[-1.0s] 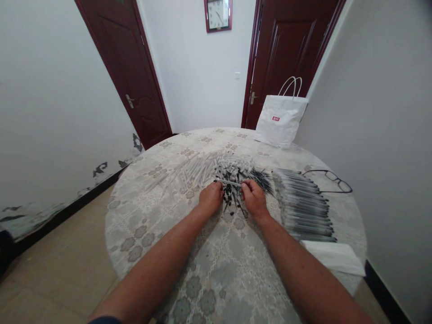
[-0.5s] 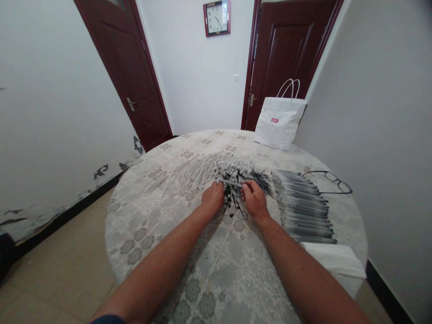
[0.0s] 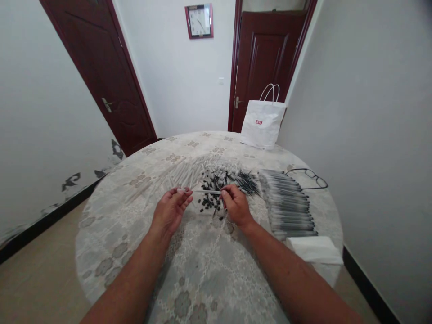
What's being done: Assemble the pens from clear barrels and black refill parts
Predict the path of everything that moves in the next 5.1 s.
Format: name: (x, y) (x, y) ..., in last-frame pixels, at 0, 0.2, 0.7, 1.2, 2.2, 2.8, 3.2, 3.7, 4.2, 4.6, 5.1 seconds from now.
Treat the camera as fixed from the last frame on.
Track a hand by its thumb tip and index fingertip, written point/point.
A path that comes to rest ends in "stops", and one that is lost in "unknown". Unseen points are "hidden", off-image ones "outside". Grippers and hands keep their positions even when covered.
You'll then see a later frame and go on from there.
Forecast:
clear pen with black tip: (211, 191) (206, 193) (203, 194) (198, 199) (204, 202) (251, 205) (284, 190) (277, 191) hidden hidden hidden
left hand: (185, 192)/(182, 190) (183, 192)/(180, 187) (185, 193)/(186, 188) (182, 191)/(184, 189) (198, 196)/(199, 193) (209, 205)/(210, 206) stops

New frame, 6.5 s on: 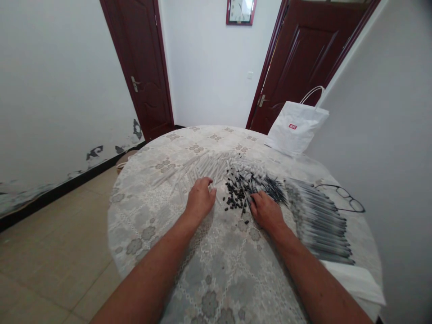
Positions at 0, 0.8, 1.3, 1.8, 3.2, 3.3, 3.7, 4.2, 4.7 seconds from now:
clear pen barrel: hidden (211, 182) (221, 189) (223, 189) (220, 193) (220, 192) (222, 194) (223, 195) (232, 199)
thin black pen refill: (251, 197) (254, 196) (257, 193) (258, 191) (237, 202) (236, 200) (237, 202) stops
left hand: (214, 189)/(212, 182) (211, 189)/(211, 186) (226, 191)/(227, 189) (229, 189)/(229, 194) (224, 190)/(225, 193) (224, 190)/(225, 194) (225, 191)/(227, 194) (228, 193)/(229, 196) (233, 197)/(234, 200)
right hand: (252, 202)/(253, 200) (257, 203)/(254, 197) (259, 197)/(256, 194) (261, 197)/(258, 197) (245, 208)/(245, 211) (245, 209)/(245, 211) (247, 210)/(247, 212) (247, 211)/(247, 212) (244, 210)/(243, 210)

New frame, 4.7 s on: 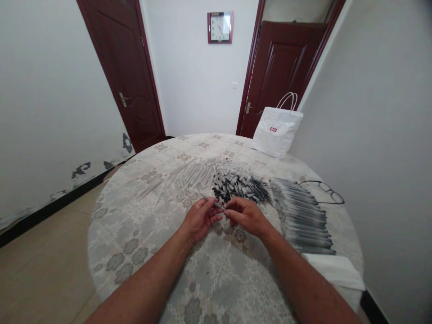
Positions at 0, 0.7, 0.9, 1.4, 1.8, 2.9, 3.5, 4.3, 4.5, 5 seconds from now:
clear pen barrel: (214, 202) (210, 200) (200, 195) (199, 197) (200, 198) (206, 200) (207, 201) (211, 203) stops
black pen tip: hidden hidden hidden (232, 209) (230, 209) (224, 200) (224, 201) stops
left hand: (215, 200)/(217, 203) (212, 198)/(215, 201) (204, 194)/(207, 196) (205, 195)/(207, 196) (209, 198)/(209, 197) (215, 201)/(216, 197) (218, 203)/(219, 199) stops
right hand: (225, 213)/(226, 212) (239, 195)/(239, 202) (243, 198)/(240, 198) (235, 213)/(234, 212) (231, 213)/(232, 213) (228, 203)/(227, 201) (228, 204)/(226, 201) (229, 204)/(229, 204) (229, 204)/(229, 210) (229, 206)/(228, 206)

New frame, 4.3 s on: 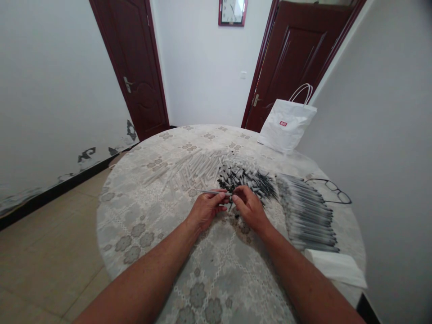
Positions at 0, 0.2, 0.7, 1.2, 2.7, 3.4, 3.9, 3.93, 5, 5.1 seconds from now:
clear pen barrel: (217, 193) (218, 194) (217, 193) (217, 194) (219, 193) (232, 186) (243, 180) (244, 181) (240, 187) (240, 187)
left hand: (226, 195)/(227, 192) (227, 196)/(228, 194) (226, 195)/(227, 193) (226, 195)/(227, 193) (224, 193)/(226, 195) (220, 187)/(220, 185) (219, 188)/(219, 186) (220, 188)/(219, 185) (217, 192)/(215, 189) (216, 191)/(214, 188)
right hand: (236, 196)/(235, 196) (235, 196)/(235, 202) (235, 198)/(234, 198) (235, 198)/(234, 198) (236, 197)/(237, 208) (249, 188)/(245, 190) (258, 185)/(252, 183) (258, 185)/(252, 183) unknown

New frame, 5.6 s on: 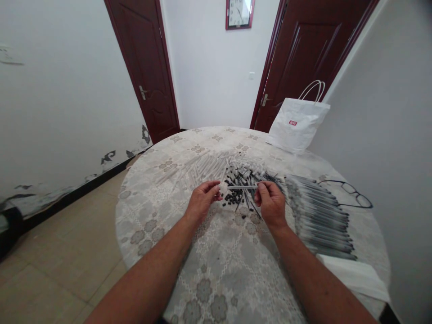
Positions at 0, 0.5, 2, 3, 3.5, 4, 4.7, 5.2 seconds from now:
clear pen barrel: (242, 187) (229, 190) (225, 194) (260, 196) (315, 193) (308, 194) hidden hidden
left hand: (220, 188)/(220, 183) (214, 183)/(214, 180) (215, 185)/(216, 183) (231, 195)/(230, 196) (231, 196)/(230, 199) (230, 197)/(230, 199) (221, 191)/(223, 194) unknown
right hand: (261, 184)/(258, 186) (242, 198)/(240, 194) (235, 201)/(234, 205) (265, 200)/(262, 199) (327, 199)/(322, 195) (321, 197)/(315, 196) (246, 196)/(242, 192) (211, 191)/(212, 189)

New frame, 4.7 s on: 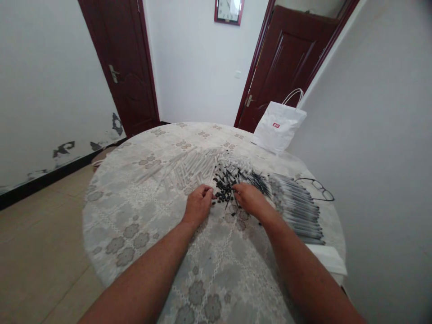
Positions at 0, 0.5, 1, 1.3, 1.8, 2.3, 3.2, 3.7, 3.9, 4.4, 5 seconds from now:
clear pen barrel: hidden (192, 187) (206, 190) (218, 192) (228, 193) (210, 191) (212, 187) (213, 190) (217, 198) (210, 186) (201, 184)
thin black pen refill: hidden hidden hidden hidden hidden hidden (243, 187) (226, 191) (234, 182) (243, 180) (236, 182)
right hand: (236, 194)/(232, 190) (201, 190)/(201, 188) (214, 193)/(210, 189) (223, 196)/(217, 195) (245, 180)/(238, 181) (242, 192)/(244, 193) (243, 187)/(244, 189) (225, 193)/(224, 199) (235, 183)/(231, 181) (248, 179)/(249, 181) (247, 179)/(248, 180)

